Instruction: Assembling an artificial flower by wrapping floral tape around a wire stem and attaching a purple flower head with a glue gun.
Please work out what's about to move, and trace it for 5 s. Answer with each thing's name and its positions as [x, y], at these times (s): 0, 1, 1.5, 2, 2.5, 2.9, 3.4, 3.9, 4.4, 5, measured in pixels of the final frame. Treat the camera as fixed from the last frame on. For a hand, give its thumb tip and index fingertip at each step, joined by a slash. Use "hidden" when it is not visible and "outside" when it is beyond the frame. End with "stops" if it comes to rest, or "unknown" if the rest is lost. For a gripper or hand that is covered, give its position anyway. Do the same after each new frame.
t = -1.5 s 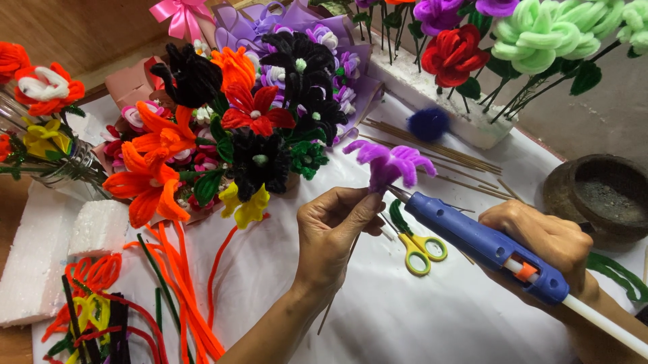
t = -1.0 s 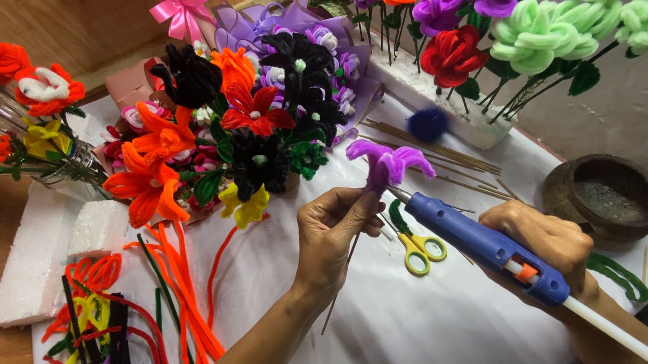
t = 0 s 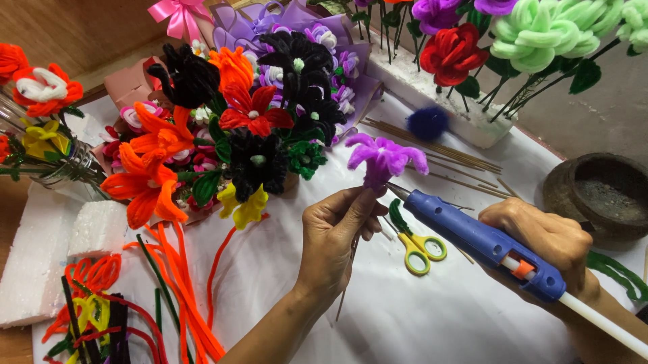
left hand: [370, 195]/[383, 189] [373, 196]/[391, 197] [371, 197]/[393, 200] [370, 195]/[392, 202] [367, 190]/[384, 210] [365, 188]/[388, 205] [365, 186]/[388, 206] [361, 187]/[380, 208] stops
right hand: [467, 232]/[487, 235] [487, 225]/[487, 238] [488, 226]/[487, 236] [484, 229]/[486, 236] [473, 231]/[486, 235] [475, 229]/[486, 233] [474, 225]/[487, 236] [478, 223]/[488, 234] [475, 230]/[485, 232] [481, 224]/[485, 229]

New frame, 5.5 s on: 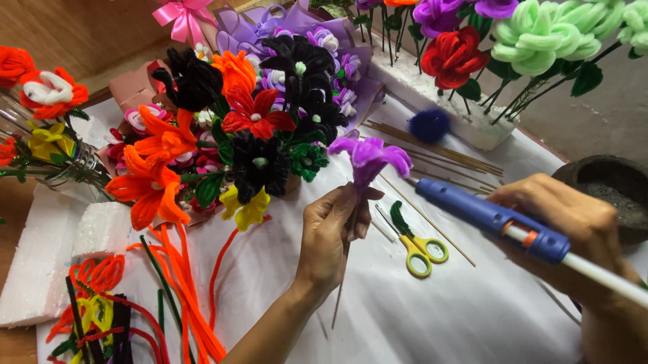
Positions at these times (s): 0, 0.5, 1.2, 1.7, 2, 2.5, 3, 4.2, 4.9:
purple pipe-cleaner flower on a stem: [366, 163] [374, 159] [376, 170] [386, 176] [380, 171] [368, 166] [387, 175] [392, 180] [391, 179]
blue hot glue gun: [488, 215] [620, 184] [635, 167] [602, 169] [611, 168] [627, 173] stops
long green floral tape strip: [616, 269] [616, 269] [616, 269] [616, 269] [616, 269] [616, 269] [616, 269] [587, 252] [577, 249]
short green floral tape piece: hidden [534, 259] [534, 259] [534, 259] [534, 259] [534, 259] [483, 259] [577, 303] [577, 303]
left hand: [351, 187]/[381, 194] [360, 188]/[378, 188] [364, 200]/[372, 211] [374, 206]/[380, 209] [369, 202]/[378, 197] [366, 202]/[377, 196] [405, 234]/[393, 208] [399, 230]/[399, 217] [399, 229]/[399, 214]
right hand: [488, 222]/[494, 209] [608, 220]/[622, 172] outside [640, 200]/[627, 158] [639, 197]/[636, 161] [529, 280]/[531, 265] [484, 269]/[478, 260] [502, 260]/[502, 250] [527, 259]/[528, 248]

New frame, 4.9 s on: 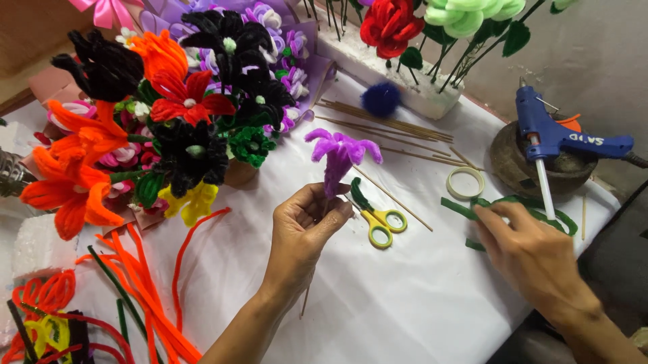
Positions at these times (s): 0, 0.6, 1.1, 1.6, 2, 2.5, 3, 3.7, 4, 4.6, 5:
purple pipe-cleaner flower on a stem: [339, 157] [340, 153] [353, 153] [358, 156] [363, 160] [364, 161] [368, 164] [361, 159] [348, 158] [356, 162] [364, 164]
long green floral tape strip: [511, 203] [471, 186] [409, 216] [391, 214] [393, 230] [399, 236] [400, 236] [375, 224] [392, 213] [386, 215] [389, 219]
left hand: [351, 206]/[351, 191] [330, 191]/[351, 185] [339, 196]/[343, 184] [346, 199]/[348, 193] [352, 201]/[355, 199] [353, 203]/[357, 199] [357, 205]/[359, 207] [352, 202]/[356, 202] [355, 206]/[352, 194] [370, 215]/[360, 202] [374, 213]/[367, 201]
right hand: [477, 219]/[478, 209] [483, 149]/[474, 143] [423, 186]/[423, 180] [386, 192]/[392, 189] [374, 190]/[386, 190] [369, 186]/[385, 190] [369, 184]/[388, 187] [381, 191]/[391, 188] [398, 182]/[407, 180] [389, 192]/[400, 186] [396, 193]/[404, 189]

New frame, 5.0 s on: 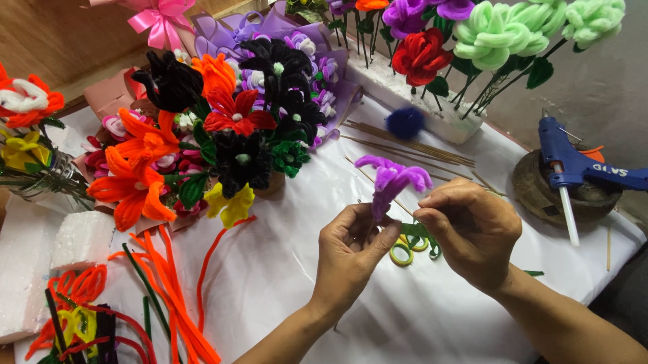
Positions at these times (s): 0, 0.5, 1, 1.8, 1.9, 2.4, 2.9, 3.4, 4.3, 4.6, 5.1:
purple pipe-cleaner flower on a stem: [390, 181] [392, 182] [378, 177] [372, 169] [375, 170] [388, 180] [392, 181] [394, 184] [387, 182] stops
long green floral tape strip: [416, 231] [416, 232] [409, 229] [430, 222] [432, 221] [435, 212] [442, 213] [446, 213] [438, 214] [435, 214] [412, 224]
left hand: [397, 228]/[390, 216] [402, 233]/[390, 219] [391, 228]/[380, 211] [361, 205]/[371, 203] [368, 212]/[373, 205] [382, 218]/[384, 215] [386, 221]/[386, 221] [388, 227]/[388, 224] [382, 219]/[379, 226] stops
right hand: [420, 210]/[429, 206] [421, 216]/[429, 209] [414, 220]/[420, 210] [414, 211]/[417, 203] [415, 209]/[418, 205] [402, 204]/[408, 203] [402, 200]/[415, 206] [401, 201]/[422, 213] [403, 201]/[419, 212] [404, 202]/[414, 206] [411, 204]/[413, 205]

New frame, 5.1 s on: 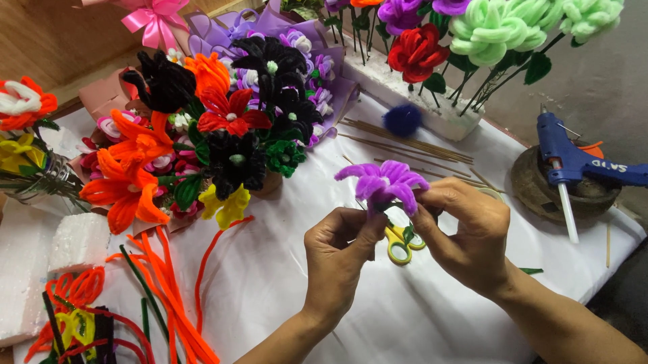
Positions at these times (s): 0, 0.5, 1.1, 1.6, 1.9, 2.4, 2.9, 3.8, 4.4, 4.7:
purple pipe-cleaner flower on a stem: [382, 184] [380, 183] [379, 187] [388, 192] [390, 194] [392, 187] [391, 188] [383, 184] [387, 186] [388, 186]
long green floral tape strip: [410, 224] [408, 227] [403, 230] [404, 233] [402, 236] [401, 237] [414, 235] [404, 235] stops
left hand: [382, 218]/[377, 228] [371, 215]/[375, 223] [370, 215]/[370, 232] [378, 219]/[376, 237] [378, 221]/[381, 237] [374, 215]/[387, 226] [388, 223]/[389, 228] [372, 214]/[387, 232] stops
right hand: [409, 204]/[411, 205] [406, 216]/[405, 208] [399, 208]/[408, 213] [399, 204]/[405, 209] [398, 208]/[398, 206] [402, 207]/[391, 202] [402, 202]/[401, 204] [398, 210]/[401, 205] [396, 202]/[401, 177] [400, 202]/[391, 177]

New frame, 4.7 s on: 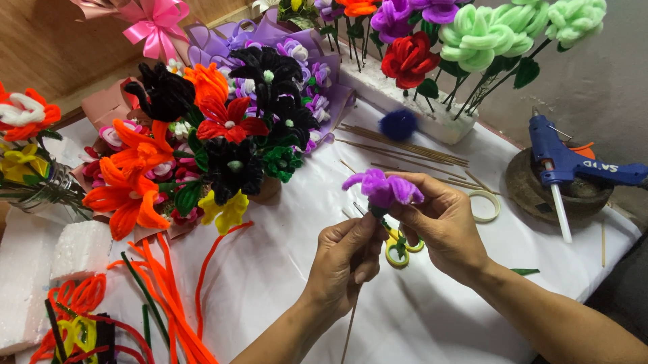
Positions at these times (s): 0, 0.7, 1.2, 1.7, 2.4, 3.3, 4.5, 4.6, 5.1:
long green floral tape strip: [399, 239] [398, 238] [405, 237] [402, 235] [406, 235] [380, 217] [391, 234] stops
left hand: [370, 218]/[383, 239] [367, 215]/[380, 245] [374, 220]/[397, 230] [365, 214]/[379, 242] [368, 217]/[380, 244] [367, 214]/[381, 249] [360, 209]/[375, 241] stops
right hand: [393, 205]/[385, 181] [390, 209]/[387, 192] [395, 208]/[391, 200] [394, 210]/[393, 204] [397, 209]/[400, 211] [395, 205]/[409, 214] [399, 208]/[381, 180] [397, 216]/[378, 194] [392, 210]/[403, 204]

